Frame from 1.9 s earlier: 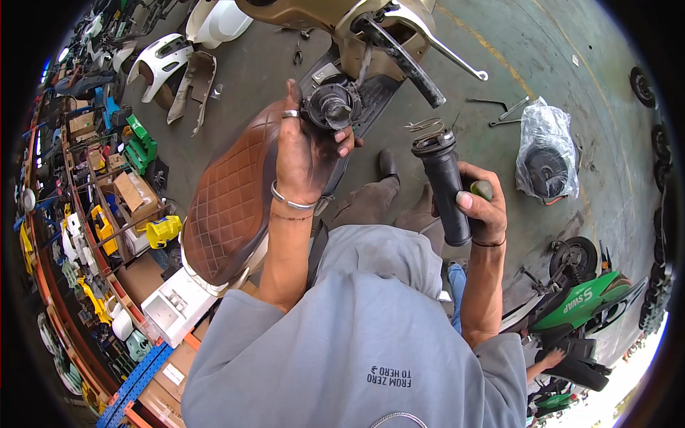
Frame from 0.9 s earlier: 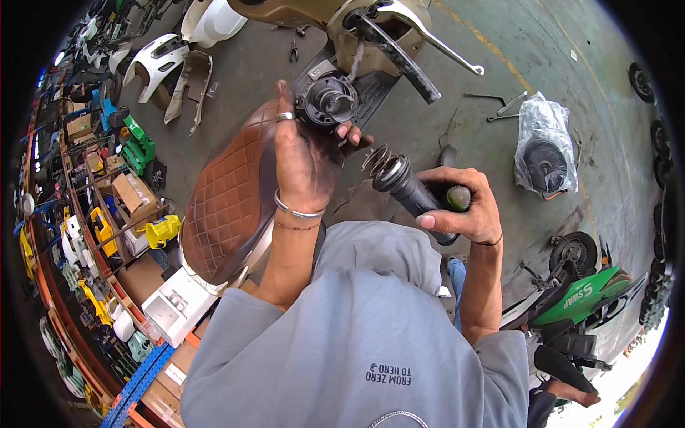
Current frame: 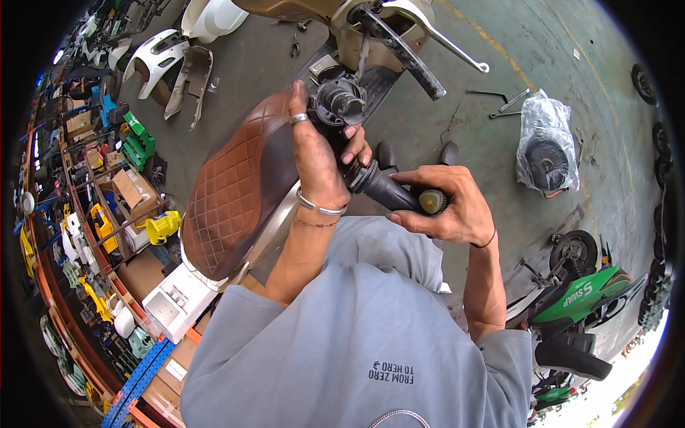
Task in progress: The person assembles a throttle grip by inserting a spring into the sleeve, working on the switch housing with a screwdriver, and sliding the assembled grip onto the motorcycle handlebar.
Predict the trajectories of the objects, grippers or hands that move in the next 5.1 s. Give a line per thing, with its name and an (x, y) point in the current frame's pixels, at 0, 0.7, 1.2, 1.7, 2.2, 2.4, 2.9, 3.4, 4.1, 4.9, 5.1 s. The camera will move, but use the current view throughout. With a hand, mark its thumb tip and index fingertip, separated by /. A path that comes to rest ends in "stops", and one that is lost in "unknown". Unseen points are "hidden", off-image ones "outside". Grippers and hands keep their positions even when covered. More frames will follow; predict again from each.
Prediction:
black throttle grip sleeve: (392, 193) (430, 188) (433, 175) (477, 162) (484, 129) (461, 119) (459, 84) (483, 104) (467, 104) (463, 106) (461, 106)
metal coil spring: hidden (356, 166) (368, 159) (373, 160) (454, 169) (472, 152) (454, 99) (461, 89) (459, 96) stops
black throttle switch housing: (338, 103) (333, 98) (354, 108) (378, 99) (379, 71) (379, 71) hidden hidden hidden hidden hidden
screwdriver with yellow and black handle: (431, 201) (429, 173) (431, 146) (520, 140) (494, 144) (468, 133) (457, 109) stops
left hand: (289, 86)/(349, 105) (285, 86)/(346, 96) (303, 84)/(361, 94) (347, 103)/(380, 113) (454, 139)/(470, 148) (471, 138)/(478, 144) (457, 102)/(455, 93) (461, 87)/(462, 85) (456, 99)/(459, 89) stops
right hand: (400, 221)/(397, 179) (457, 199)/(414, 181) (458, 183)/(417, 170) (488, 180)/(462, 147) (488, 124)/(486, 130) (460, 115)/(463, 120) (457, 83)/(459, 81) (482, 105)/(482, 99) (466, 110)/(468, 101) (467, 109)/(460, 103) (466, 108)/(457, 103)

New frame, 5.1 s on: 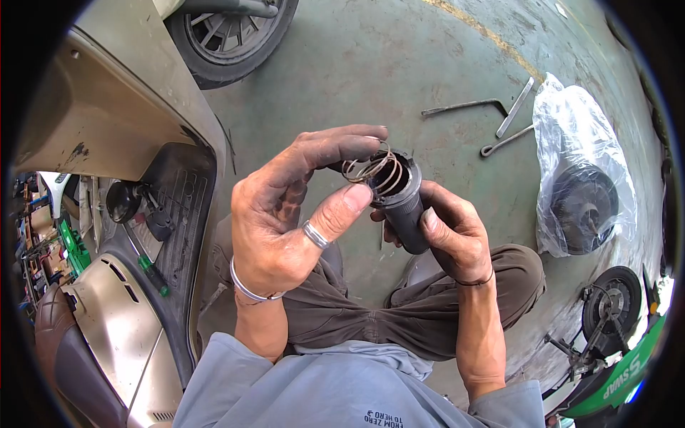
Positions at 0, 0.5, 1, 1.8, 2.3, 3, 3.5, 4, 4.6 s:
black throttle grip sleeve: (404, 205) (398, 207) (403, 210) (406, 206) (404, 206) (404, 203) (404, 201) (406, 190) (426, 188)
metal coil spring: (374, 171) (363, 152) (366, 159) (373, 156) (372, 155) (369, 153) (367, 163) (370, 159) (373, 149)
left hand: (368, 198)/(365, 141) (347, 166)/(350, 145) (350, 172)/(351, 149) (356, 171)/(356, 149) unknown
right hand: (428, 217)/(389, 188) (434, 209)/(389, 191) (437, 211)/(393, 192) (437, 206)/(393, 187) (438, 203)/(394, 186) unknown

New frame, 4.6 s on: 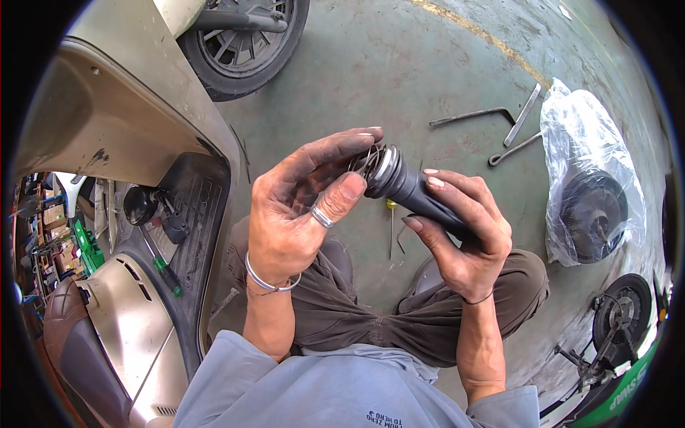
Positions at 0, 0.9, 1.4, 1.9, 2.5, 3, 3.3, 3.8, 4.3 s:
black throttle grip sleeve: (420, 197) (506, 111) hidden hidden hidden hidden hidden hidden hidden
metal coil spring: (367, 162) (467, 26) hidden hidden hidden hidden hidden hidden hidden
right hand: (411, 220)/(430, 179) (536, 146)/(490, 78) unknown

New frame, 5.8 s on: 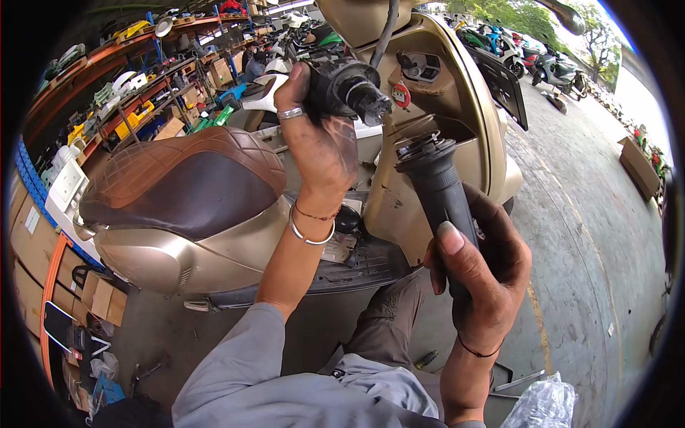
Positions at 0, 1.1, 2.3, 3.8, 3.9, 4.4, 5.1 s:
black throttle grip sleeve: (445, 208) (443, 210) (430, 191) (429, 196) (430, 199) (419, 201) (416, 199)
metal coil spring: (416, 133) (412, 142) (395, 121) (394, 122) (396, 123) (389, 128) (380, 124)
black throttle switch housing: (345, 90) (363, 107) (372, 111) (371, 113) (372, 113) (363, 113) (357, 109)
left hand: (279, 75)/(322, 54) (312, 95)/(353, 80) (324, 103)/(357, 91) (331, 108)/(357, 96) (330, 108)/(358, 95) (323, 105)/(353, 89) (308, 101)/(350, 87)
right hand: (444, 229)/(451, 191) (466, 215)/(440, 190) (472, 173)/(424, 180) (473, 180)/(422, 176) (471, 184)/(421, 180) (457, 182)/(404, 187) (452, 174)/(395, 180)

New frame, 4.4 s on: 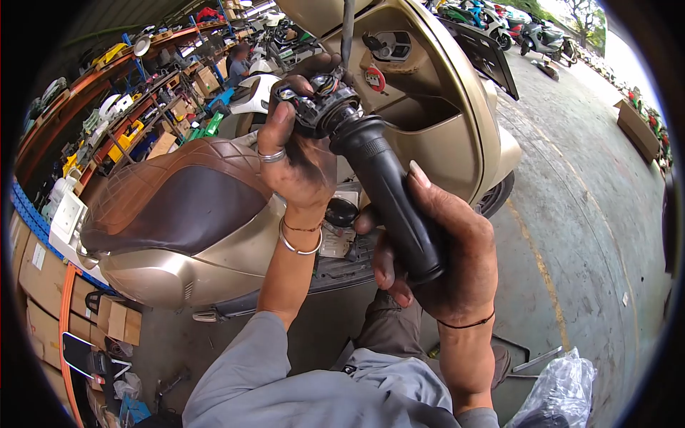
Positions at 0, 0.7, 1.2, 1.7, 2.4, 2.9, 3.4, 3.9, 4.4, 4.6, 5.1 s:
black throttle grip sleeve: (391, 196) (388, 193) (396, 182) (396, 182) (395, 176) (384, 171) (377, 163) (380, 161) (376, 160) (375, 160) (388, 174)
left hand: (273, 107)/(306, 82) (259, 105)/(301, 81) (260, 96)/(302, 72) (260, 94)/(301, 76) (266, 96)/(299, 84) (261, 95)/(297, 83) (270, 92)/(301, 80) (284, 92)/(309, 81) (282, 90)/(307, 80) (283, 91)/(303, 77) (285, 84)/(314, 72)
right hand: (432, 170)/(374, 182) (428, 160)/(363, 174) (425, 157)/(378, 170) (424, 153)/(378, 171) (420, 152)/(374, 165) (403, 143)/(372, 146) (370, 172)/(380, 133) (371, 183)/(387, 128) (369, 184)/(383, 122) (366, 181)/(382, 125) (387, 161)/(378, 139)

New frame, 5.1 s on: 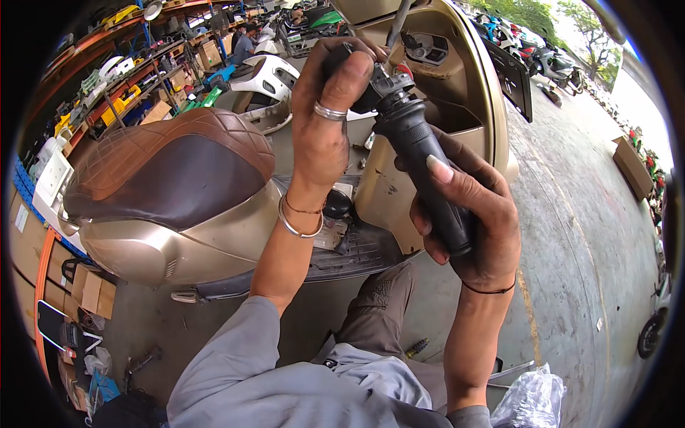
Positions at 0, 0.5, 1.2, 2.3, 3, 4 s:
black throttle grip sleeve: (428, 173) (425, 176) (420, 165) (409, 163) (396, 148) (415, 160)
black throttle switch housing: (380, 88) (376, 83) (369, 85) (362, 86) (352, 80) (362, 92)
left hand: (346, 60)/(370, 56) (326, 39)/(375, 31) (308, 45)/(363, 36) (308, 43)/(358, 53) (299, 43)/(344, 53) (312, 47)/(356, 61)
right hand: (439, 162)/(416, 137) (435, 162)/(413, 136) (406, 183)/(431, 124) (399, 185)/(423, 127) (404, 183)/(408, 119) (405, 183)/(419, 138)

